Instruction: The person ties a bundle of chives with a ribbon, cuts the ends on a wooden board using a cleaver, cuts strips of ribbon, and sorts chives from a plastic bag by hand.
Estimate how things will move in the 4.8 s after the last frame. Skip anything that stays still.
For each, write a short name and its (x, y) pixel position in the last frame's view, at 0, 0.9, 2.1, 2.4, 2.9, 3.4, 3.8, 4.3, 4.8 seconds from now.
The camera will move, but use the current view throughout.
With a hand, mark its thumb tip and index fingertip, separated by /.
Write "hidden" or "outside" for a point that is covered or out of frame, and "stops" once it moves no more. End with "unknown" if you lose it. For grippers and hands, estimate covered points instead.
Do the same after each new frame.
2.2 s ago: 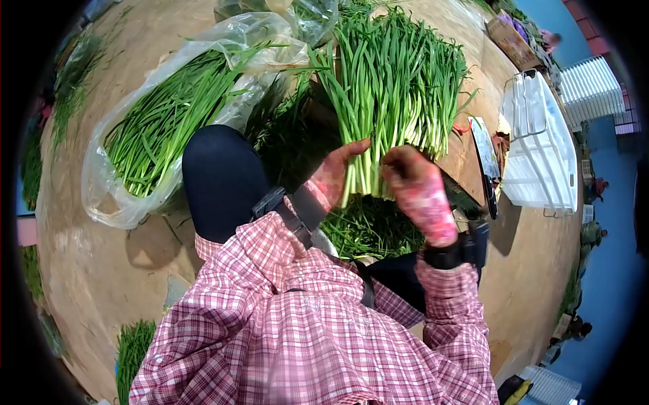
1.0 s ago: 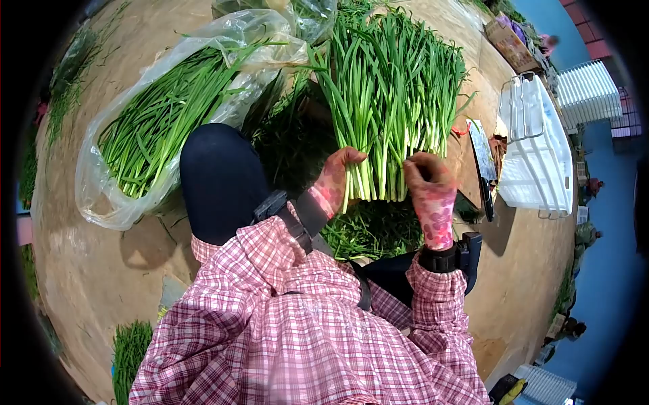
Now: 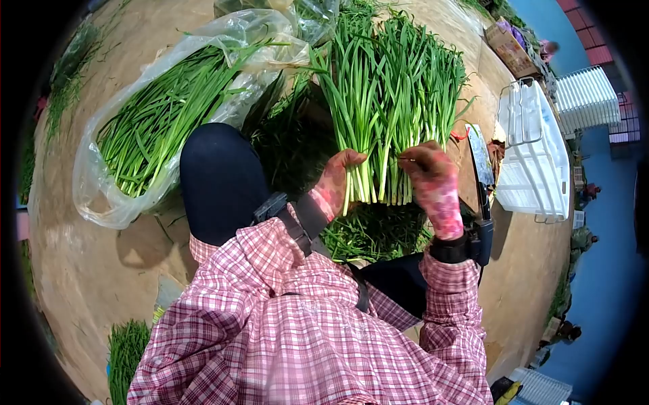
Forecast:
left hand: (358, 156)/(375, 158) (355, 155)/(379, 152) (360, 154)/(380, 157) (359, 157)/(382, 158) (365, 171)/(372, 170) (363, 168)/(381, 165) (363, 165)/(381, 163) (361, 165)/(372, 169) (366, 163)/(383, 165)
right hand: (403, 161)/(405, 149) (467, 181)/(457, 181) (391, 147)/(391, 133) (419, 153)/(420, 160) (397, 157)/(409, 144) (394, 149)/(395, 136) (403, 148)/(409, 133) (386, 179)/(384, 170) (398, 157)/(392, 140)

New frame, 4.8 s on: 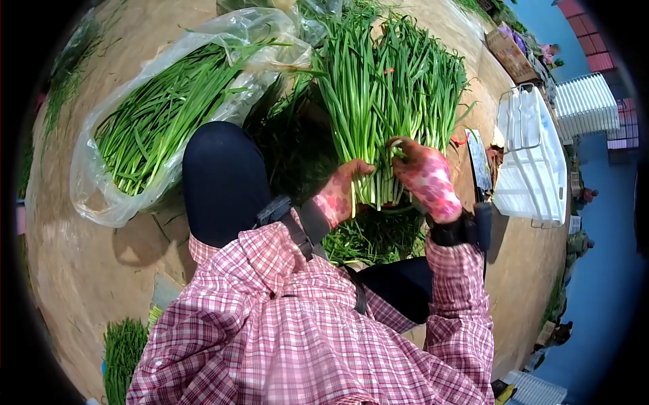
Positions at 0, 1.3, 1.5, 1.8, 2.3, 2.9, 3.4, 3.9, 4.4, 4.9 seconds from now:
left hand: (367, 167)/(384, 169) (367, 169)/(384, 170) (369, 167)/(390, 170) (368, 166)/(391, 169) (373, 165)/(389, 169) (365, 177)/(371, 180) (369, 173)/(390, 173) (372, 173)/(391, 171) (370, 172)/(386, 173) (370, 167)/(391, 170)
right hand: (400, 162)/(394, 144) (409, 165)/(405, 158) (427, 167)/(429, 161) (406, 174)/(409, 168) (410, 159)/(414, 155) (392, 156)/(391, 144) (417, 190)/(419, 179) (422, 162)/(425, 159) (406, 169)/(414, 163) (411, 155)/(405, 149)

